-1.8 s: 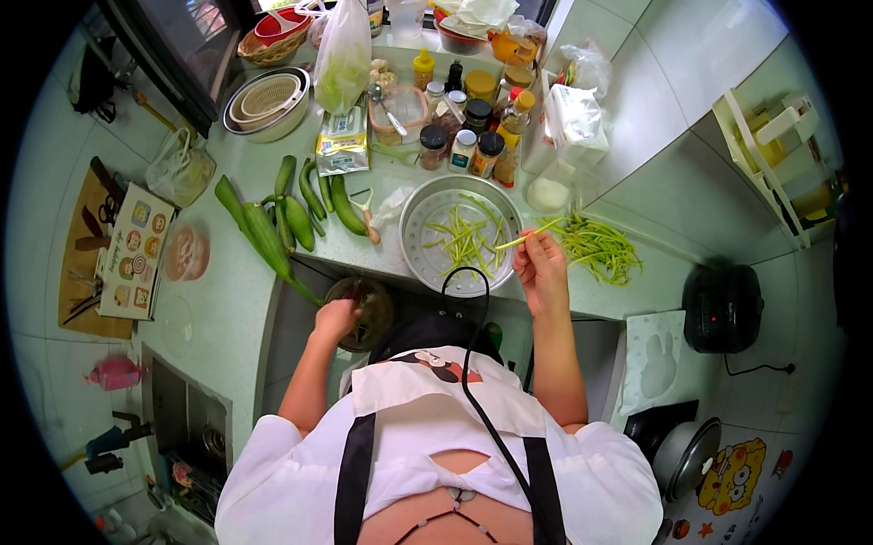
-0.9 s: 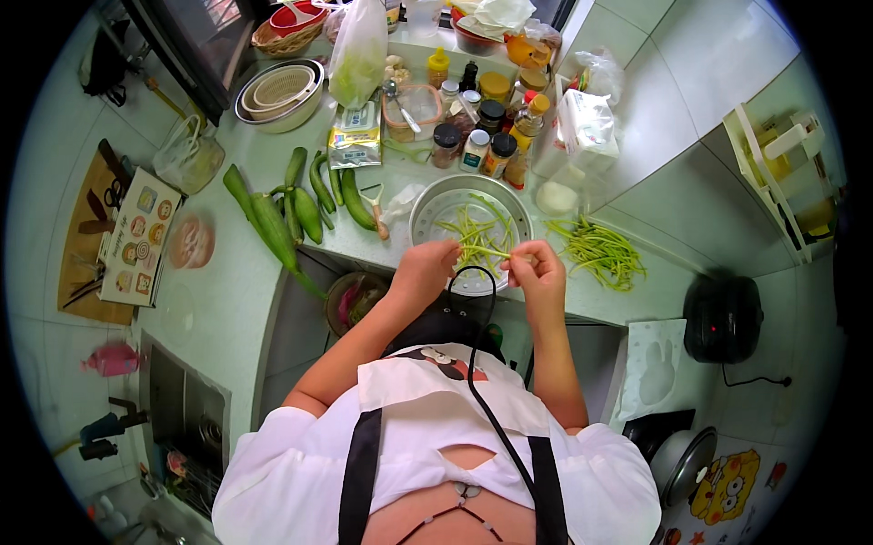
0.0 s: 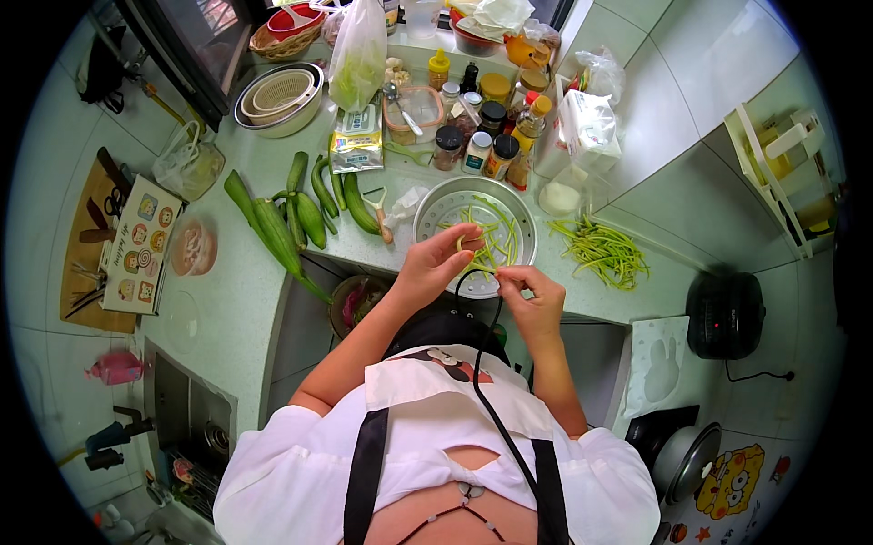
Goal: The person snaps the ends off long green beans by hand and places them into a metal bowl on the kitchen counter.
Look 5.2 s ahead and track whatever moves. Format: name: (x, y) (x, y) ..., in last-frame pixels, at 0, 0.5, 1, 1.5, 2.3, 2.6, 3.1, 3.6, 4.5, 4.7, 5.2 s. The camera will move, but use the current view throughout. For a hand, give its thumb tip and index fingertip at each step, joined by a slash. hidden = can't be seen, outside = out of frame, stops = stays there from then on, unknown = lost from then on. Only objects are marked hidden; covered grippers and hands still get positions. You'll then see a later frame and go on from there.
long green bean: (475, 266) (484, 260) (477, 257) (479, 254) (505, 219) (495, 209) stops
long green bean: hidden hidden hidden hidden hidden hidden hidden (554, 227) (485, 255) (477, 249) (468, 261)
left hand: (468, 253)/(474, 227) (469, 253)/(477, 241) (463, 248)/(462, 248) (464, 252)/(455, 254) (398, 284)/(388, 285) (342, 298)/(335, 302) (339, 300)/(333, 292) (359, 302)/(354, 294) (463, 249)/(474, 237) (451, 244)/(458, 230) (462, 258)/(463, 243)
right hand: (503, 278)/(502, 270) (503, 274)/(503, 265) (498, 267)/(496, 264) (495, 261)/(494, 265) (523, 241)/(523, 239) (520, 241)/(521, 235) (560, 235)/(562, 233) (560, 226)/(562, 225) (495, 265)/(491, 264) (493, 270)/(489, 270) (479, 280)/(483, 275)

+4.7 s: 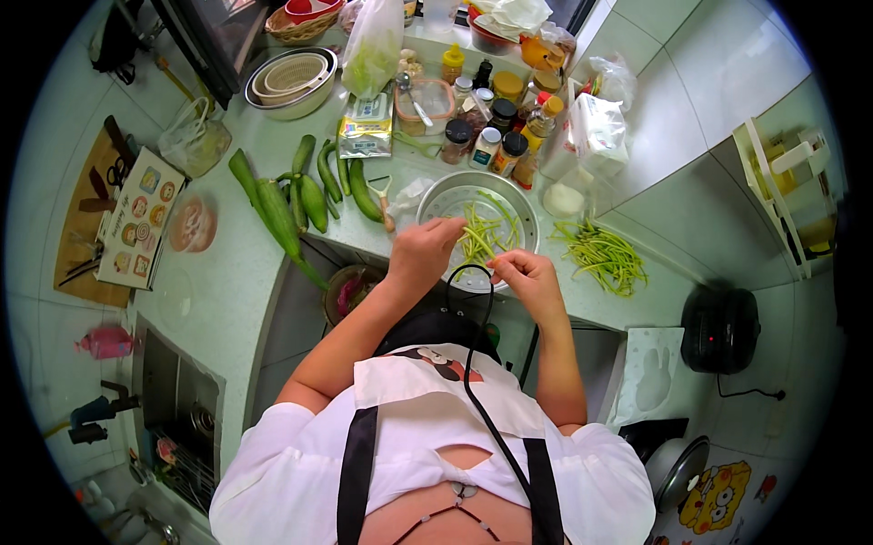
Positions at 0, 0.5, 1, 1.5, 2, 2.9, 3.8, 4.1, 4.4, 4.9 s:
long green bean: (480, 243) (470, 253) (470, 261) (523, 246) (508, 293) (507, 238) (465, 251) (466, 255) (471, 254) (507, 227)
left hand: (454, 235)/(462, 222) (464, 250)/(466, 235) (458, 249)/(449, 251) (450, 314)/(434, 311) (360, 299)/(350, 298) (472, 258)/(471, 250) (450, 240)/(449, 235) (452, 240)/(451, 239) (455, 256)/(451, 251) (368, 281)/(360, 280)
right hand: (494, 264)/(490, 264) (480, 273)/(484, 268) (478, 274)/(483, 269) (514, 261)/(505, 259) (511, 300)/(495, 295) (499, 248)/(494, 237) (470, 276)/(477, 272) (477, 270)/(483, 266) (483, 260)/(485, 262) (499, 245)/(502, 237)

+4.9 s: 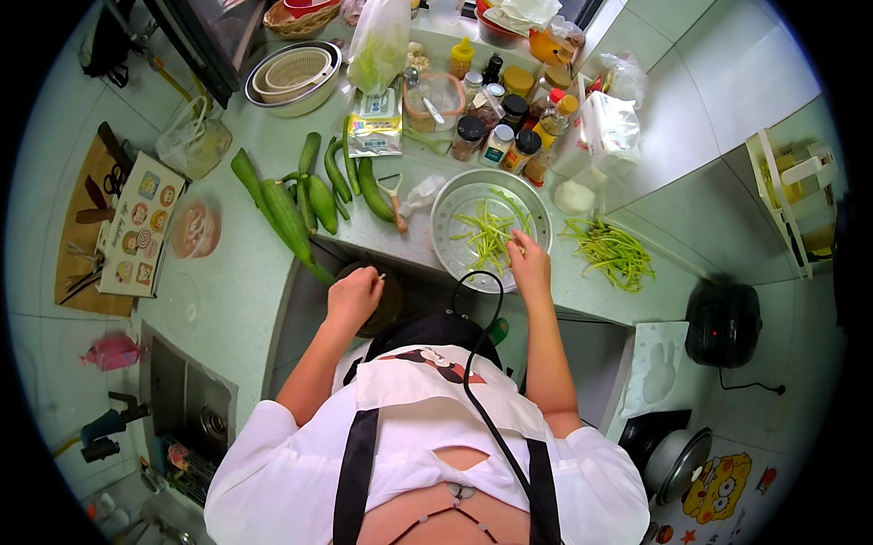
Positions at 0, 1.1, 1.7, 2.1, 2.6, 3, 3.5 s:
long green bean: hidden (558, 231) (562, 215) (543, 233) (532, 246) (531, 243) (512, 247)
left hand: (381, 282)/(373, 281) (397, 284)/(390, 284) (419, 275)/(414, 274) (476, 244)/(475, 233) (506, 250)/(507, 243) (502, 246)/(505, 237) (493, 227)/(493, 218)
right hand: (511, 243)/(514, 235) (565, 231)/(565, 227) (574, 202)/(571, 192) (553, 241)/(559, 231) (544, 251)/(550, 235) (558, 245)/(563, 241) (532, 267)/(536, 264)

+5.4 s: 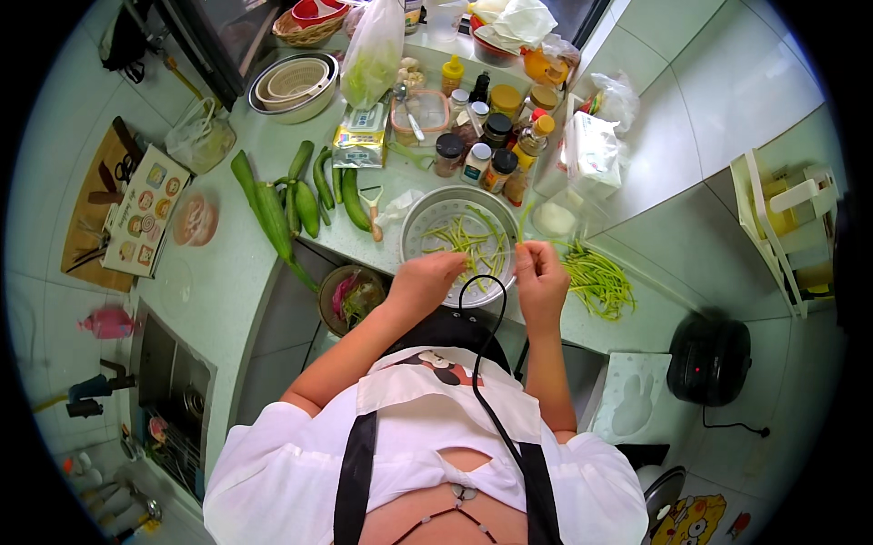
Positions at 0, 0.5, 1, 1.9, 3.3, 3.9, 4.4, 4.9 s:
long green bean: (522, 225) (528, 245) (520, 250) (483, 254) (469, 272) (503, 237) hidden hidden
left hand: (460, 270)/(462, 259) (357, 295)/(352, 290) (375, 281)/(370, 277) (458, 261)/(458, 252) (464, 260)/(456, 256) (442, 294)/(431, 292) (335, 295)/(328, 289) (374, 294)/(369, 288)
right hand: (515, 251)/(516, 251) (532, 245)/(523, 244) (516, 251)/(512, 252) (510, 267)/(508, 265) (480, 283)/(482, 278) (503, 251)/(500, 253) (518, 261)/(520, 256) (532, 245)/(536, 241)

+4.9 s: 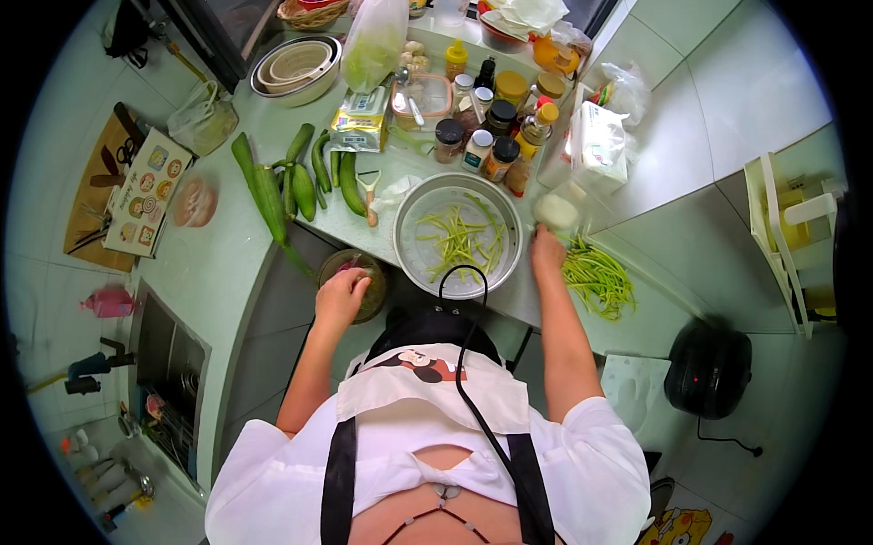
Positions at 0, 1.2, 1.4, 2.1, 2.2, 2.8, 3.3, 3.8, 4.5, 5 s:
short green bean: (535, 233) (480, 260) (463, 256) hidden hidden hidden hidden hidden hidden hidden
long pale green bean: hidden hidden hidden hidden hidden (594, 248) (523, 217) (498, 242) (455, 253) (463, 250)
left hand: (366, 280)/(362, 274) (462, 265)/(462, 255) (443, 255)/(442, 247) (331, 257)/(328, 251) (342, 255)/(341, 250) (386, 254)/(386, 248) (455, 262)/(449, 248) (450, 262)/(448, 253) (445, 246)/(443, 217) (442, 241)/(449, 230)
right hand: (534, 237)/(539, 233) (494, 266)/(497, 257) (482, 268)/(485, 255) (587, 263)/(594, 254) (588, 262)/(596, 253) (596, 250)/(602, 242) (507, 255)/(515, 216) (489, 266)/(494, 233) (482, 273)/(486, 266) (484, 271)/(488, 263)

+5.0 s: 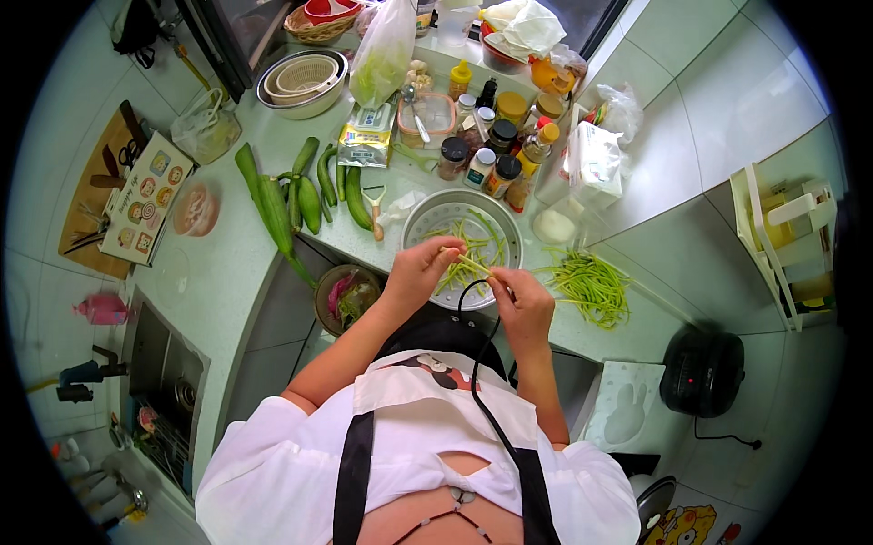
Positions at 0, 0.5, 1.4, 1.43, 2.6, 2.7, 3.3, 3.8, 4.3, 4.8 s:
long pale green bean: (473, 263) (467, 260) (461, 263) (461, 264) (497, 258) (499, 258) (482, 264) (458, 274) (461, 275) (462, 268)
left hand: (454, 254)/(459, 244) (451, 252)/(457, 232) (451, 274)/(449, 273) (454, 278)/(452, 276) (409, 278)/(409, 265) (438, 282)/(439, 268) (443, 264)/(448, 261) (453, 256)/(451, 242) (461, 267)/(455, 251) (450, 258)/(454, 261)
right hand: (493, 282)/(497, 275) (489, 285)/(493, 280) (485, 287)/(489, 285) (487, 285)/(491, 282) (491, 261)/(489, 257) (488, 265)/(485, 258) (518, 281)/(515, 277) (478, 307)/(477, 301) (486, 300)/(486, 294) (487, 291)/(487, 284)

